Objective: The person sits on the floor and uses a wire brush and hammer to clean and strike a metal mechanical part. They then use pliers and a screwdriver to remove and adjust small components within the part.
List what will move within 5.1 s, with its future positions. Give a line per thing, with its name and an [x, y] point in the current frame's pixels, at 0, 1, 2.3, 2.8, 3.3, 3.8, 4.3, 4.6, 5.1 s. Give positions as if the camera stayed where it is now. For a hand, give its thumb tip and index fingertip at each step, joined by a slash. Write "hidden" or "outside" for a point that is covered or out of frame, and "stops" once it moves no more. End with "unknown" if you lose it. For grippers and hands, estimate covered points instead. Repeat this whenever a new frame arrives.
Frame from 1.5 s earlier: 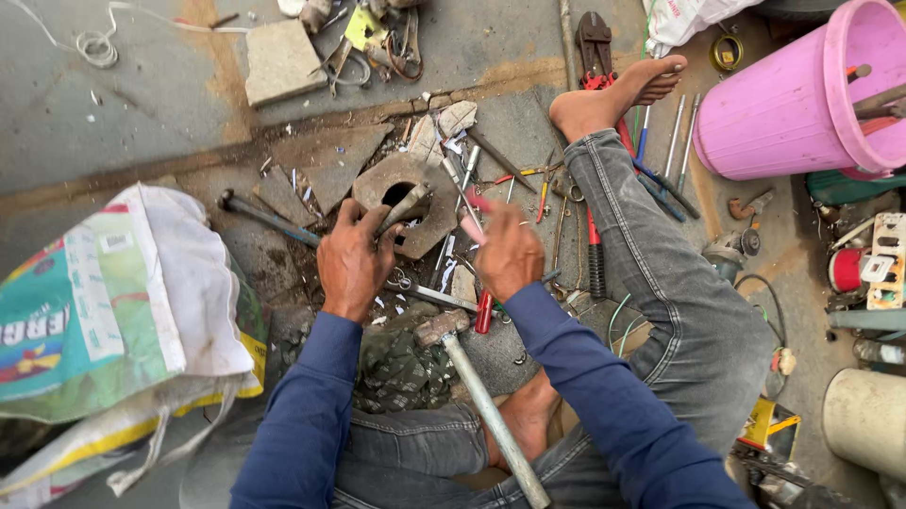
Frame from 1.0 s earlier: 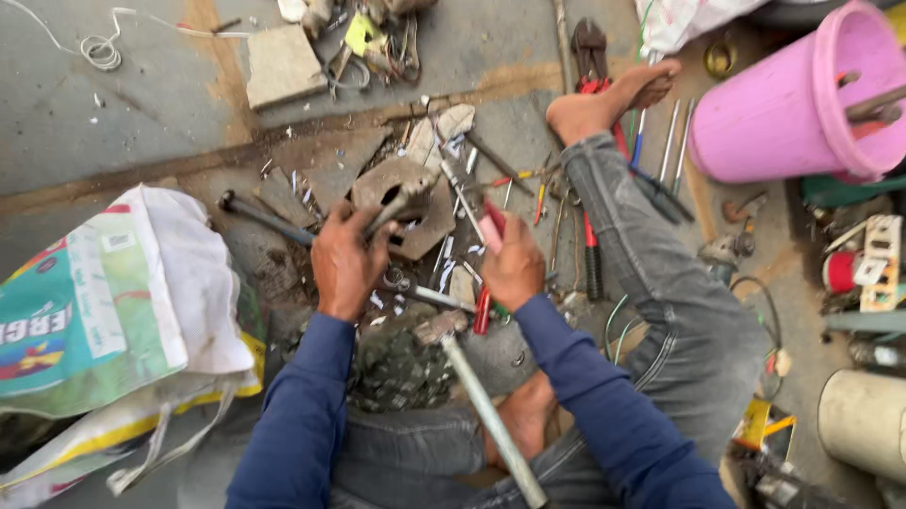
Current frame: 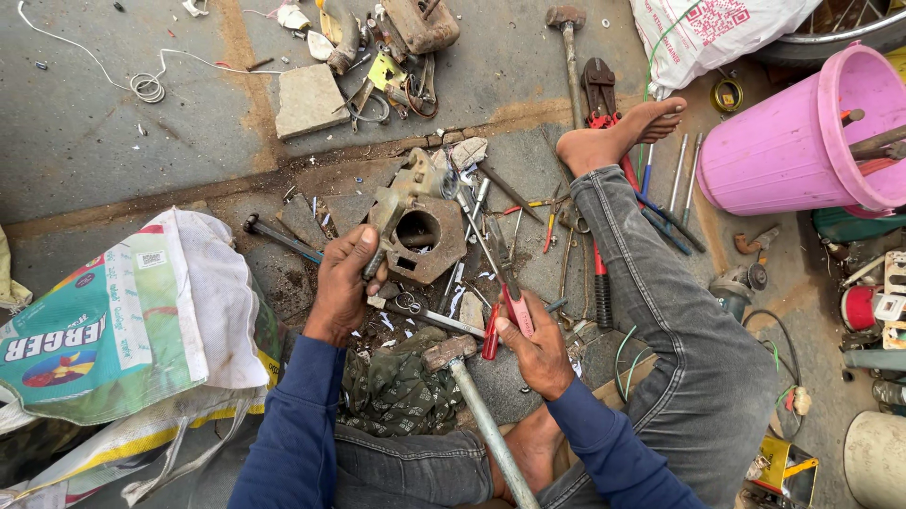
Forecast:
flat toothed metal mechanical part: [398, 202] [396, 193] [392, 199] [393, 200] [401, 204] [400, 207] [399, 212] [406, 223] [404, 227]
pliers with red and pink handles: [510, 287] [538, 215] [509, 252] [505, 251] [461, 285] [461, 277] [464, 274] [468, 275] [458, 288]
left hand: [374, 227]/[382, 251] [413, 254]/[401, 212] [422, 254]/[386, 238] [422, 256]/[381, 241] [421, 253]/[384, 237] [419, 255]/[383, 237] [409, 251]/[366, 248] [402, 253]/[365, 247] [411, 252]/[391, 237]
right hand: [499, 320]/[500, 299] [508, 246]/[529, 231] [483, 291]/[494, 272] [480, 291]/[491, 273] [446, 330]/[444, 299] [454, 314]/[445, 291] [467, 317]/[453, 287] [477, 319]/[461, 297] [464, 328]/[454, 321]

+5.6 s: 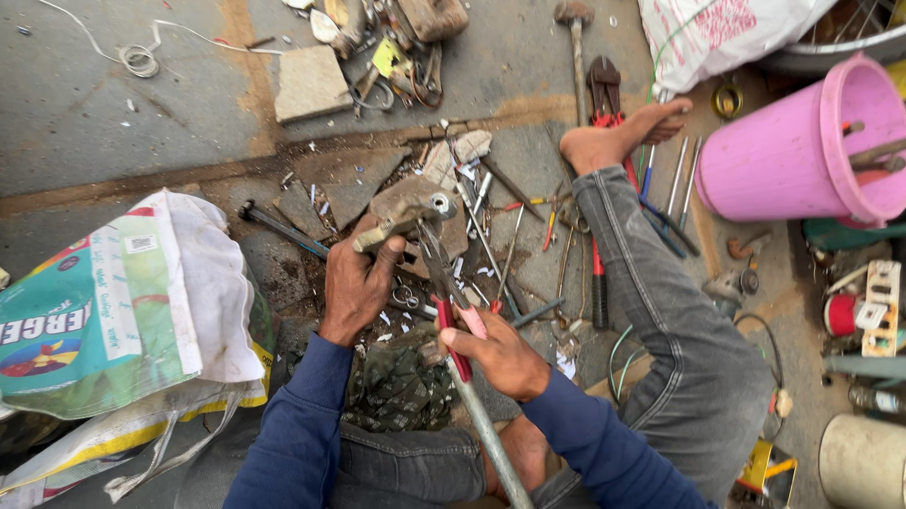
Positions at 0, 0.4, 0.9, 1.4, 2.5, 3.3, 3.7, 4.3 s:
flat toothed metal mechanical part: [402, 219] [392, 210] [387, 208] [396, 210] [412, 225] [419, 229] [417, 229] [404, 234]
pliers with red and pink handles: [446, 290] [436, 305] [437, 307] [472, 277] [474, 259] [469, 261] [467, 257] [452, 264]
left hand: [394, 233]/[398, 240] [380, 229]/[396, 255] [377, 227]/[392, 256] [380, 228]/[400, 259] [406, 241]/[409, 276] [417, 244]/[413, 270] [413, 244]/[408, 270] [395, 254]/[399, 279]
right hand: [445, 334]/[441, 336] [438, 347]/[431, 347] [442, 351]/[427, 339] [464, 317]/[458, 294] [457, 291]/[459, 279] [452, 315]/[446, 282] [444, 313]/[443, 281] [429, 310]/[430, 281]

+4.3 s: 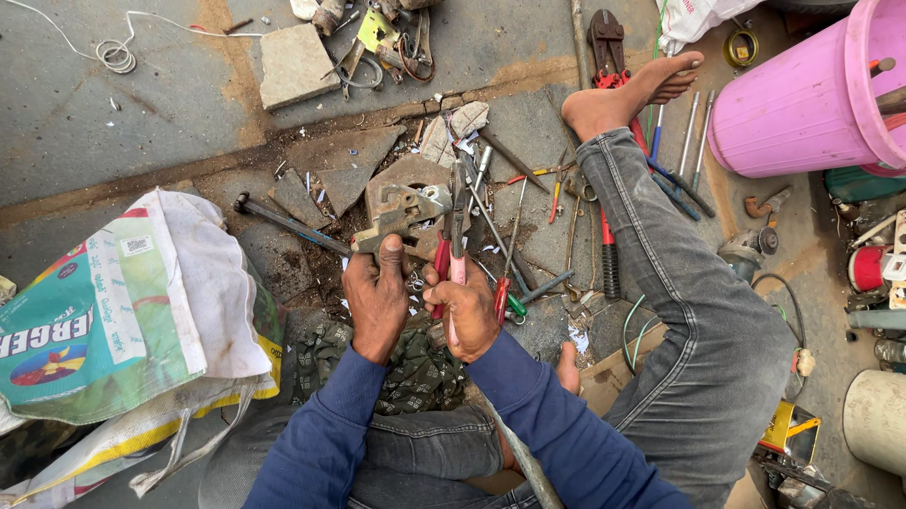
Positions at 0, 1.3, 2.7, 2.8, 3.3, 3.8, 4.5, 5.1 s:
flat toothed metal mechanical part: [402, 216] [409, 226] [437, 227] [431, 226] [413, 228] [414, 253] [422, 263] [408, 261]
pliers with red and pink handles: [454, 243] [467, 233] [386, 237] [379, 230] [356, 232] [359, 260] [374, 258] [362, 260]
red-handled screwdriver: [504, 279] [504, 279] [504, 279] [504, 279] [504, 279] [521, 291] [554, 277] [577, 306]
left hand: [393, 237]/[401, 262] [391, 253]/[420, 249] [373, 230]/[412, 237] [366, 225]/[403, 237] [385, 250]/[370, 225] [394, 280]/[370, 268] [395, 286]/[372, 266] [402, 271]/[393, 261]
right hand: [434, 292]/[433, 262] [449, 288]/[432, 245] [476, 288]/[468, 277] [489, 297]/[487, 286] [481, 371]/[504, 363] [471, 320]/[488, 331] [520, 303]/[511, 295] [535, 313]/[532, 319]

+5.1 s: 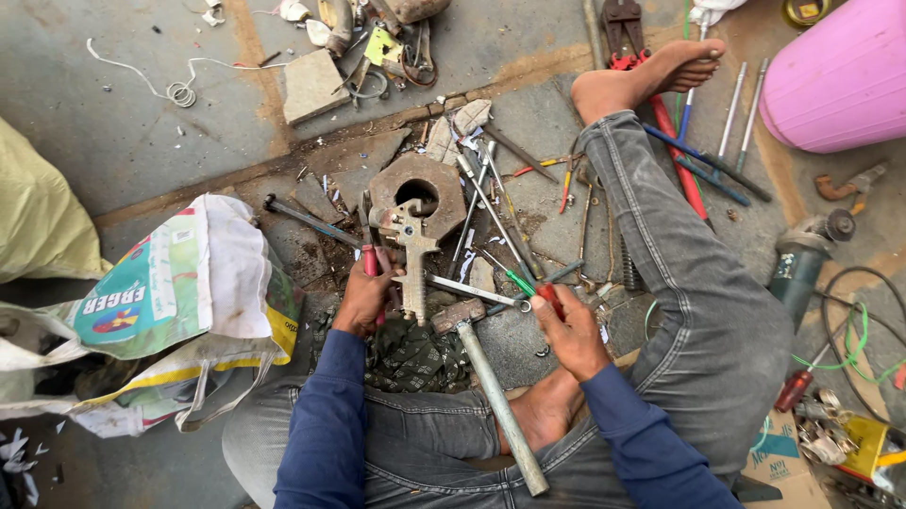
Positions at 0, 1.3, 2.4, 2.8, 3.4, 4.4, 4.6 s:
red-handled screwdriver: [541, 286] [516, 294] stops
hammer with silver pipe handle: [494, 392] [493, 390] [542, 252] [551, 233] [536, 248] stops
right hand: [532, 301]/[535, 308] [469, 371]/[486, 370] [527, 252]/[530, 254] [551, 251]/[566, 236] [560, 225]/[565, 217] [517, 198]/[530, 177] [514, 208]/[531, 188]

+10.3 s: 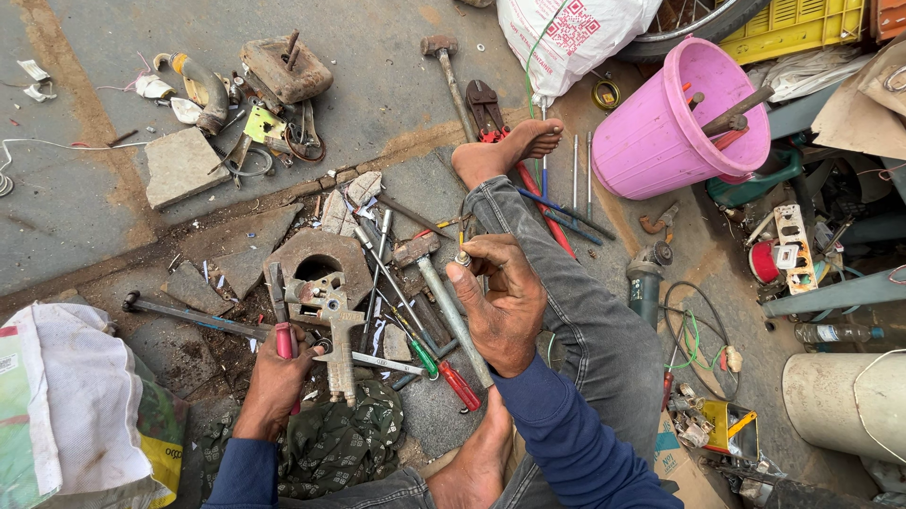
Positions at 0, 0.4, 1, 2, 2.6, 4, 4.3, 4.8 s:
small round metal fitting: [463, 259] [468, 224] hidden hidden hidden hidden hidden hidden
right hand: [450, 268]/[465, 249] [467, 235]/[471, 219] [467, 265]/[482, 254] [436, 293]/[426, 281] [474, 263]/[479, 239] [461, 273]/[467, 266] [483, 257]/[489, 245] [449, 264]/[454, 251]

